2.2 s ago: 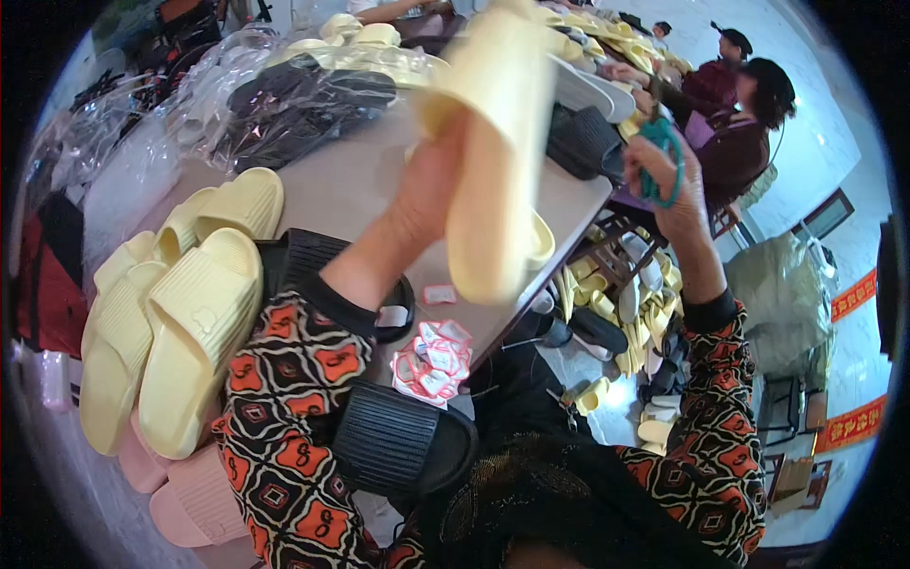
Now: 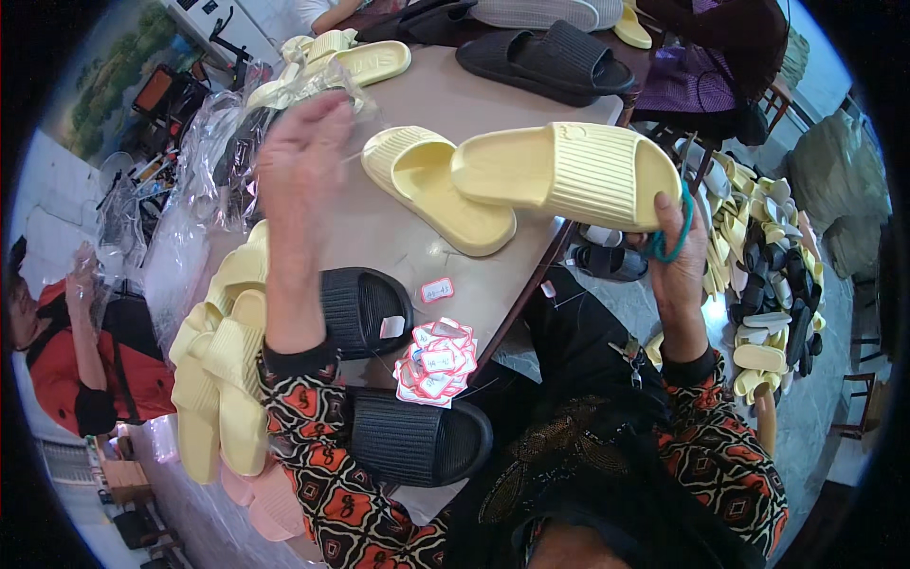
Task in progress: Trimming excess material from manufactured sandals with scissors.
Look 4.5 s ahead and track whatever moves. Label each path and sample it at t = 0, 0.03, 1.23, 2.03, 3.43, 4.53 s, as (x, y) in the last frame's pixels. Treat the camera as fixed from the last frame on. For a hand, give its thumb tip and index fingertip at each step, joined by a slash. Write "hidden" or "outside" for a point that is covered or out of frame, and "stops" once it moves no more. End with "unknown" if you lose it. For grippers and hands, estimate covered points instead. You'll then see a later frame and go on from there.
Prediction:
teal-handled scissors: (671, 216) (680, 225) (566, 168) outside (608, 22) (523, 203)
yellow sandal: (566, 174) (584, 176) (476, 154) outside hidden hidden
yellow sandal: (434, 189) (434, 189) (383, 158) outside hidden hidden
yellow sandal: (355, 67) (355, 67) (355, 67) (355, 67) (422, 88) (437, 188)
yellow sandal: hidden hidden hidden hidden outside (362, 173)
left hand: (358, 136)/(346, 117) (350, 134)/(336, 114) (393, 183)/(372, 163) (392, 176)/(381, 164) (412, 166)/(406, 170) (320, 160)/(355, 138)
right hand: (657, 191)/(649, 177) (658, 196)/(651, 180) (534, 177)/(533, 163) outside (583, 9)/outside (533, 183)/(491, 203)

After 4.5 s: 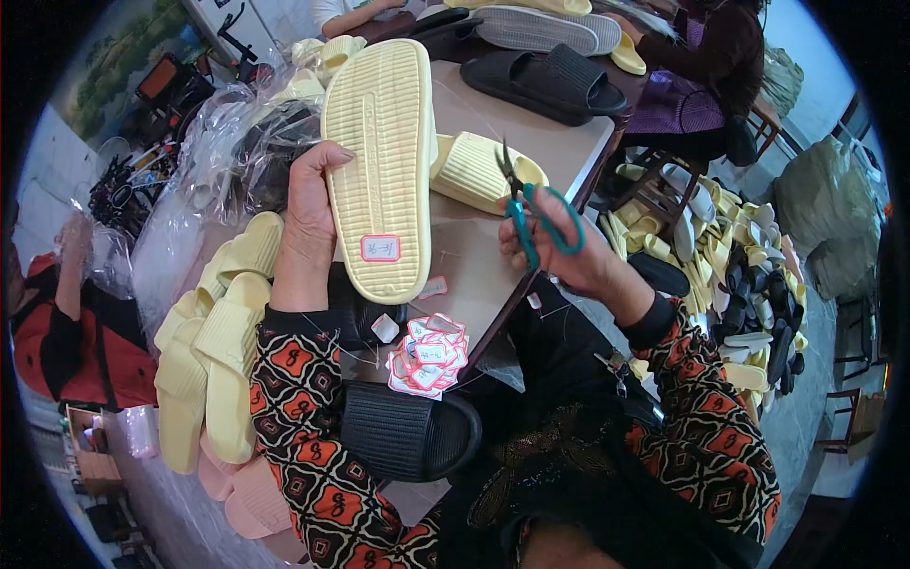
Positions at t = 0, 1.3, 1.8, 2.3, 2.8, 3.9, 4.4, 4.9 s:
teal-handled scissors: (526, 211) (452, 211) (486, 264) (528, 281) (644, 224) (721, 250) (699, 222) (625, 243)
yellow sandal: (483, 174) (483, 174) (483, 174) (483, 174) (483, 174) (649, 174) (633, 237) (563, 282)
yellow sandal: (378, 171) (413, 174) (398, 164) (388, 145) (527, 238) (442, 256) (483, 314) (453, 385)
left hand: (341, 154)/(374, 137) (401, 147)/(405, 126) (386, 138)/(386, 119) (354, 129)/(363, 111) (521, 277)/(556, 210) (424, 177)/(428, 197) (478, 314)/(467, 288) (536, 291)/(493, 290)
right hand: (537, 192)/(496, 210) (444, 232)/(443, 186) (468, 316)/(455, 267) (502, 288)/(517, 237) (653, 200)/(615, 202) (712, 238)/(712, 229) (680, 227)/(664, 199) (608, 245)/(596, 224)

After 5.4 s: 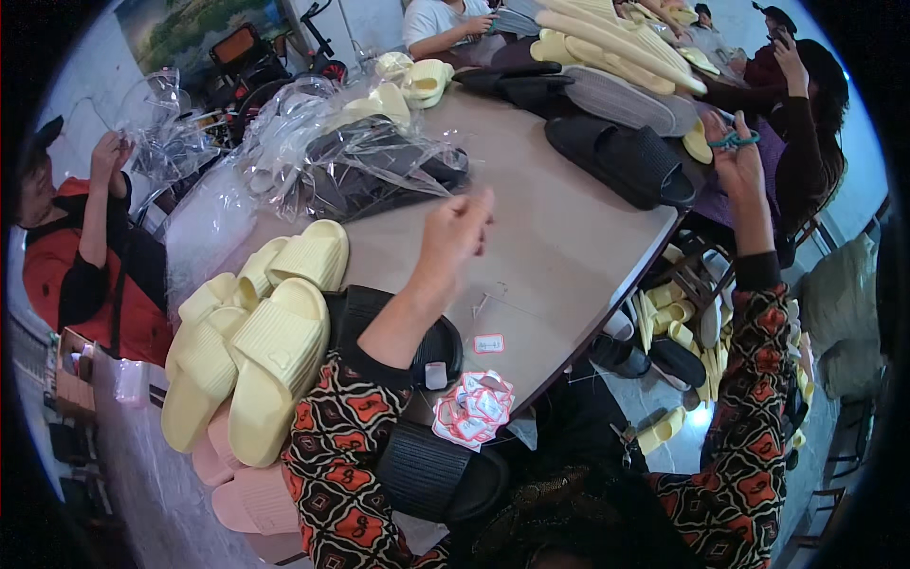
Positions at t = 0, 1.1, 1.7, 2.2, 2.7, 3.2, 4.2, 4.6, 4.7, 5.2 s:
teal-handled scissors: (731, 141) (366, 122) (307, 288) (280, 302) (591, 111) (611, 191) (598, 250) (630, 245) (633, 243) (515, 253)
yellow sandal: (277, 367) (277, 367) (277, 367) (275, 382) (580, 205) (602, 235) stops
yellow sandal: hidden hidden hidden hidden (444, 258) (472, 182) (521, 242) (454, 197) (464, 203) (489, 210)
left hand: (494, 191)/(490, 221) (521, 310)/(518, 308) (543, 266)/(543, 258) (535, 274)/(542, 262) (513, 283)/(524, 265) (450, 186)/(452, 184) (506, 249)/(475, 202) (450, 204)/(476, 211) (446, 201)/(489, 202) (496, 238)/(518, 212)
right hand: (730, 119)/(723, 117) (370, 126)/(378, 110) (292, 313)/(284, 269) (262, 311)/(265, 250) (572, 144)/(562, 90) (608, 202)/(609, 170) (585, 214)/(572, 254) (610, 259)/(603, 239) (607, 260)/(605, 230) (483, 281)/(504, 230)

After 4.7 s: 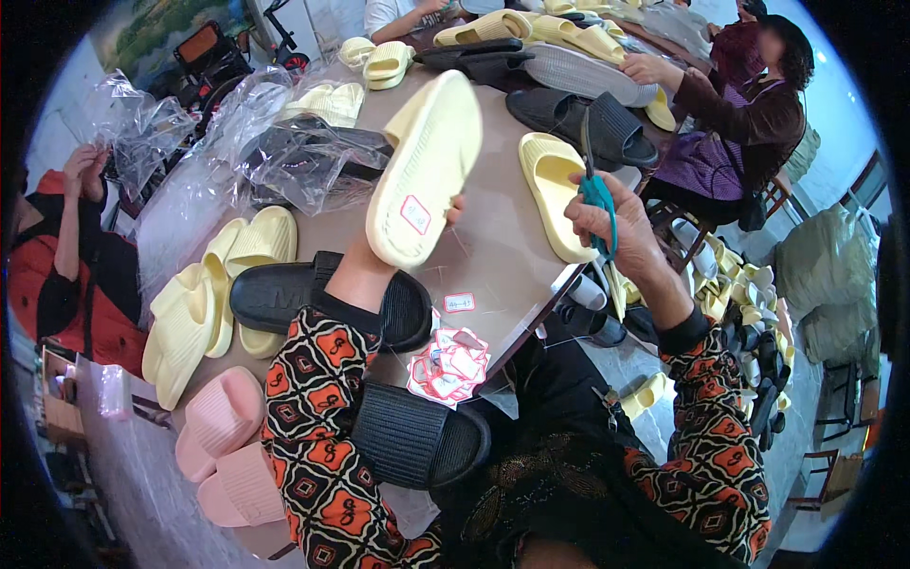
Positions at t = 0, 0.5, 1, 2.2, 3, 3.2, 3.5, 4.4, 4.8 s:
teal-handled scissors: (596, 195) (475, 208) (470, 217) (670, 259) (561, 147) (558, 142) (620, 117) (545, 135) (548, 105)
yellow sandal: (556, 195) (556, 195) (556, 195) (556, 195) (558, 200) (555, 194) (574, 156) (513, 120) (519, 108)
yellow sandal: (424, 168) (448, 168) (457, 172) (558, 284) (467, 202) (456, 188) (425, 113) (442, 148) (490, 146)
left hand: (405, 166)/(449, 166) (455, 194)/(477, 171) (465, 192)/(487, 178) (523, 246)/(550, 224) (449, 200)/(447, 194) (453, 194)/(446, 182) (457, 163)/(412, 149) (479, 172)/(480, 141) (488, 193)/(459, 159)
right hand: (570, 212)/(566, 185) (445, 237)/(463, 186) (453, 236)/(462, 190) (658, 250)/(655, 241) (558, 161)/(567, 123) (563, 151)/(568, 121) (613, 126)/(632, 102) (519, 142)/(548, 124) (526, 109)/(537, 98)

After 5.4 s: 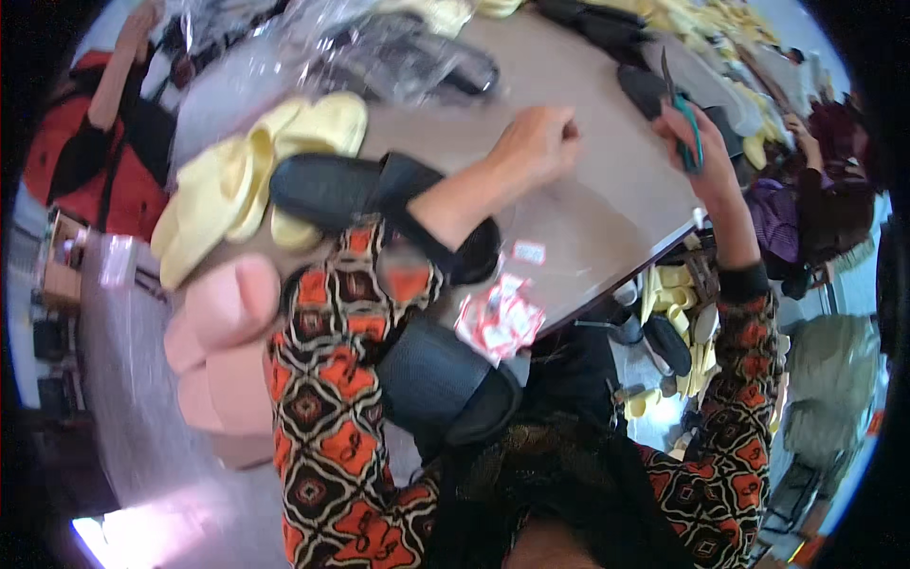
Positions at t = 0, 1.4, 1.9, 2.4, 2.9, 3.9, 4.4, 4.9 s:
teal-handled scissors: (682, 121) (484, 181) (434, 218) (502, 190) (593, 206) (512, 204) (490, 192) (580, 259)
black sandal: (438, 381) (399, 367) (410, 362) (416, 375) (268, 244) (368, 246) (340, 240) (315, 236)
left hand: (580, 144)/(570, 134) (408, 401)/(396, 385) (405, 389)/(397, 384) (377, 382)/(379, 362) (220, 227)/(258, 183) (314, 234)/(368, 200) unknown
right hand: (669, 111)/(662, 106) (510, 212)/(474, 175) (463, 247)/(426, 239) (520, 213)/(501, 181) (569, 235)/(575, 180) (511, 212)/(515, 174) (488, 205)/(481, 174) (564, 288)/(549, 251)

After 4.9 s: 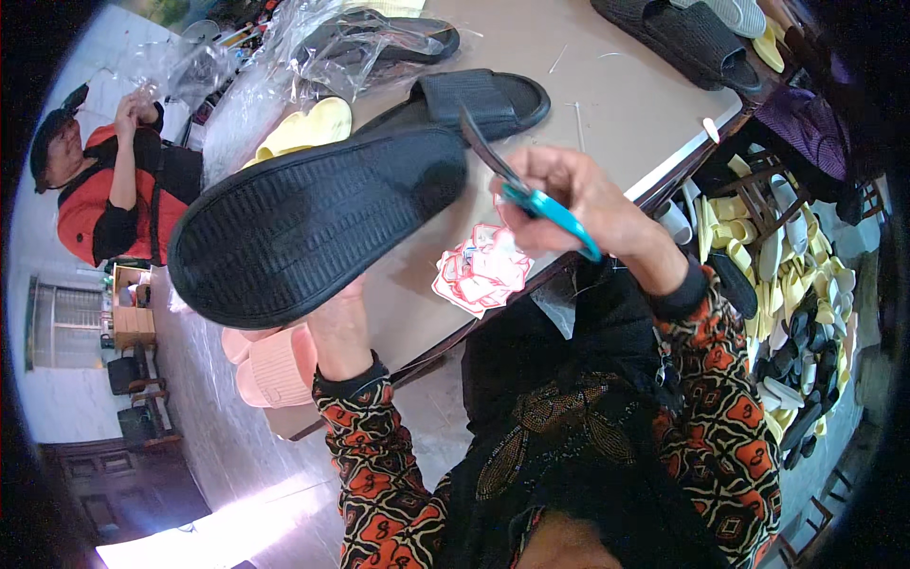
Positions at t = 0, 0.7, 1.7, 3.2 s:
teal-handled scissors: (529, 196) (595, 144) (496, 94) (616, 78)
black sandal: (316, 225) (424, 185) (377, 229) (495, 146)
black sandal: (455, 108) (455, 108) (453, 113) (586, 99)
left hand: (282, 229)/(307, 196) (325, 185)/(341, 172) (374, 282)/(375, 273) (485, 189)/(464, 106)
right hand: (514, 228)/(495, 195) (573, 161)/(591, 133) (485, 110)/(510, 91) (610, 110)/(600, 77)

